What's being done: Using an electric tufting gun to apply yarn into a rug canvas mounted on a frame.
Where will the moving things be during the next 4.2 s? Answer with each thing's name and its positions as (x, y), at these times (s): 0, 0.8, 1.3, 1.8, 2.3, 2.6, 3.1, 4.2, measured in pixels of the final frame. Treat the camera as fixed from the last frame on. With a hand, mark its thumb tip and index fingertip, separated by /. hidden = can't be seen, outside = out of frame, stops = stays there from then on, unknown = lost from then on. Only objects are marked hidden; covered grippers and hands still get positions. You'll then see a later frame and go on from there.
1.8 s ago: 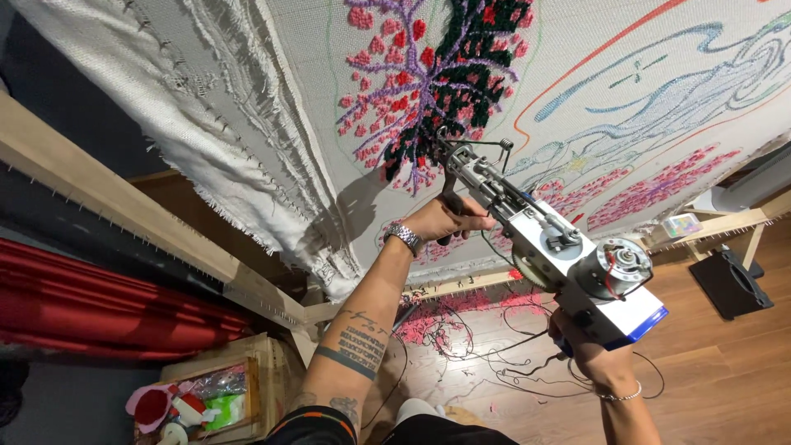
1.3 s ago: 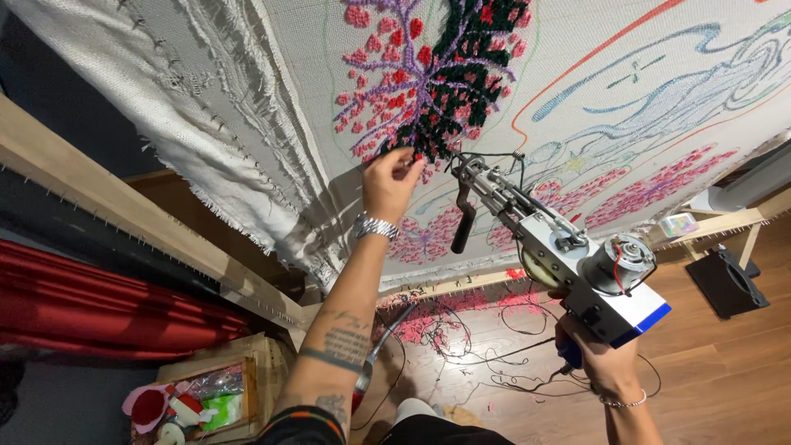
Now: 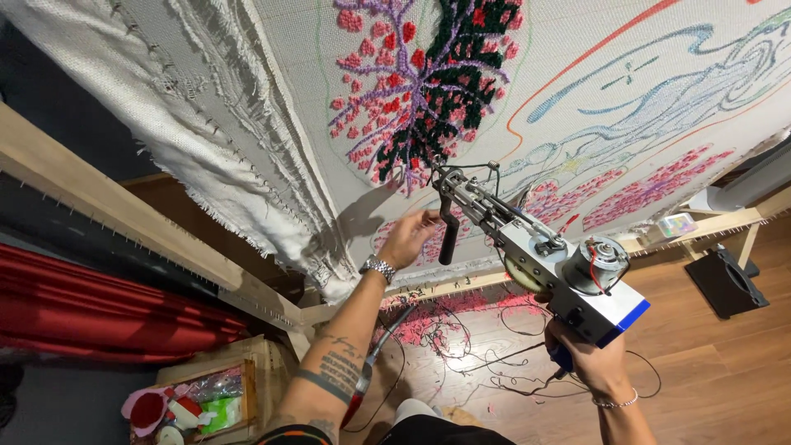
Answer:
electric tufting gun: (544, 252) (542, 262) (538, 254) (526, 244) (522, 245) (519, 248) (517, 246) (464, 226)
left hand: (437, 225)/(438, 222) (475, 251)/(475, 256) (477, 245)/(476, 246) (471, 222)/(464, 224) (468, 222)/(462, 223) (469, 224)/(459, 227) (466, 223)/(460, 227) (424, 191)/(421, 201)
right hand: (553, 325)/(559, 311) (559, 332)/(559, 315) (552, 322)/(554, 307) (536, 308)/(542, 292) (533, 308)/(538, 290) (538, 312)/(544, 297) (536, 310)/(542, 294) (467, 277)/(472, 263)

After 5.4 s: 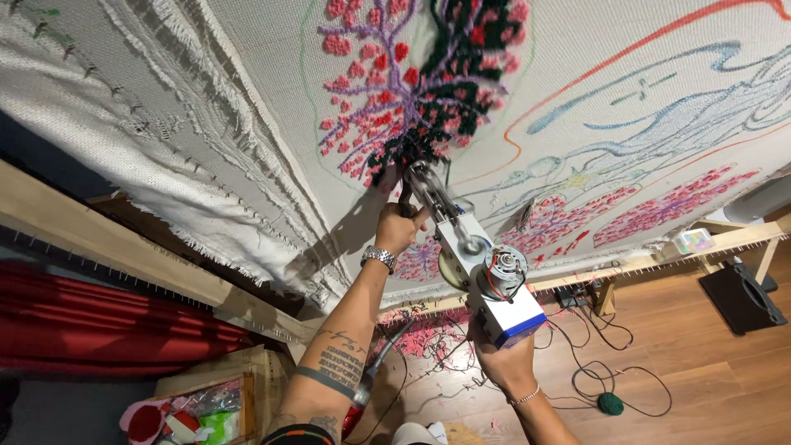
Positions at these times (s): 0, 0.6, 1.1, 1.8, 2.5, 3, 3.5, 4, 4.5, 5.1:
electric tufting gun: (475, 257) (525, 273) (563, 277) (581, 290) (584, 293) (588, 292) (601, 290) (617, 285) (626, 288) (614, 263)
left hand: (430, 209)/(422, 228) (456, 246)/(463, 243) (418, 176)/(410, 169) (414, 172)/(411, 166) (417, 179)/(403, 137) (378, 185)/(352, 158) (386, 181)/(363, 150) (461, 142)/(497, 115) (503, 77)/(565, 5) (448, 149)/(486, 111)
right hand: (470, 322)/(480, 304) (530, 342)/(537, 333) (570, 356)/(579, 340) (583, 369)/(591, 352) (590, 376)/(599, 359) (596, 374)/(603, 355) (610, 376)/(615, 355) (620, 373)/(626, 348) (629, 373)/(632, 351) (615, 350)/(624, 326)

